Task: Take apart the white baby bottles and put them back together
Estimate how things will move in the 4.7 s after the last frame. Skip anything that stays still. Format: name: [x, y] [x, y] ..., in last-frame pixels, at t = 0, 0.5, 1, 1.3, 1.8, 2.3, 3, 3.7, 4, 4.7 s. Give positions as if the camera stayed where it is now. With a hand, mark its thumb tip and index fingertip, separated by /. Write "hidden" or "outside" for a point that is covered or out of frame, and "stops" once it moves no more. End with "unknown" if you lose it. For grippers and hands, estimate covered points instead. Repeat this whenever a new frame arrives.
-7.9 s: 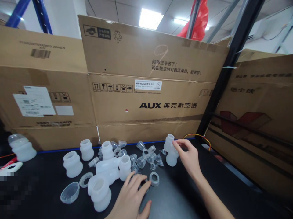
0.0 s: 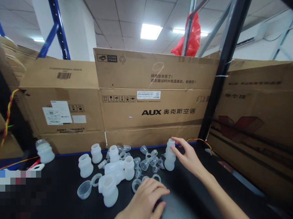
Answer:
white baby bottle body: [170, 160] [170, 163] [150, 181] [143, 174] [149, 181] [151, 181] [144, 182] [136, 176] [137, 180] [147, 178]
clear nipple with screw collar: [171, 146] [171, 154] [159, 166] [151, 158] [160, 169] [161, 174] [153, 170] [146, 165] [149, 171] [156, 164]
clear dome bottle cap: hidden hidden hidden hidden hidden hidden hidden [156, 159] [152, 167] [159, 160]
right hand: [172, 146]/[171, 138] [167, 153]/[167, 151] [164, 166]/[155, 161] [162, 163]/[157, 155] [160, 168]/[156, 162] [157, 167]/[163, 179] [171, 157]/[160, 174] [155, 161]/[155, 154] [152, 179]/[149, 165] [157, 165]/[157, 156]

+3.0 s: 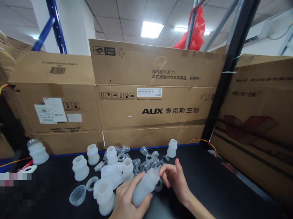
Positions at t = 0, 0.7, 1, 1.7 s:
white baby bottle body: [144, 189] [134, 181] [135, 185] [147, 184]
clear nipple with screw collar: [154, 175] [145, 168] [149, 175] [156, 168]
clear dome bottle cap: hidden [157, 162] [153, 171] [160, 164]
left hand: [147, 193]/[145, 174] [139, 186]/[136, 171] [139, 189]/[139, 176] [147, 206]/[143, 175]
right hand: [173, 159]/[161, 178] [156, 164]/[155, 156] [152, 185]/[149, 168] [158, 169]/[158, 159]

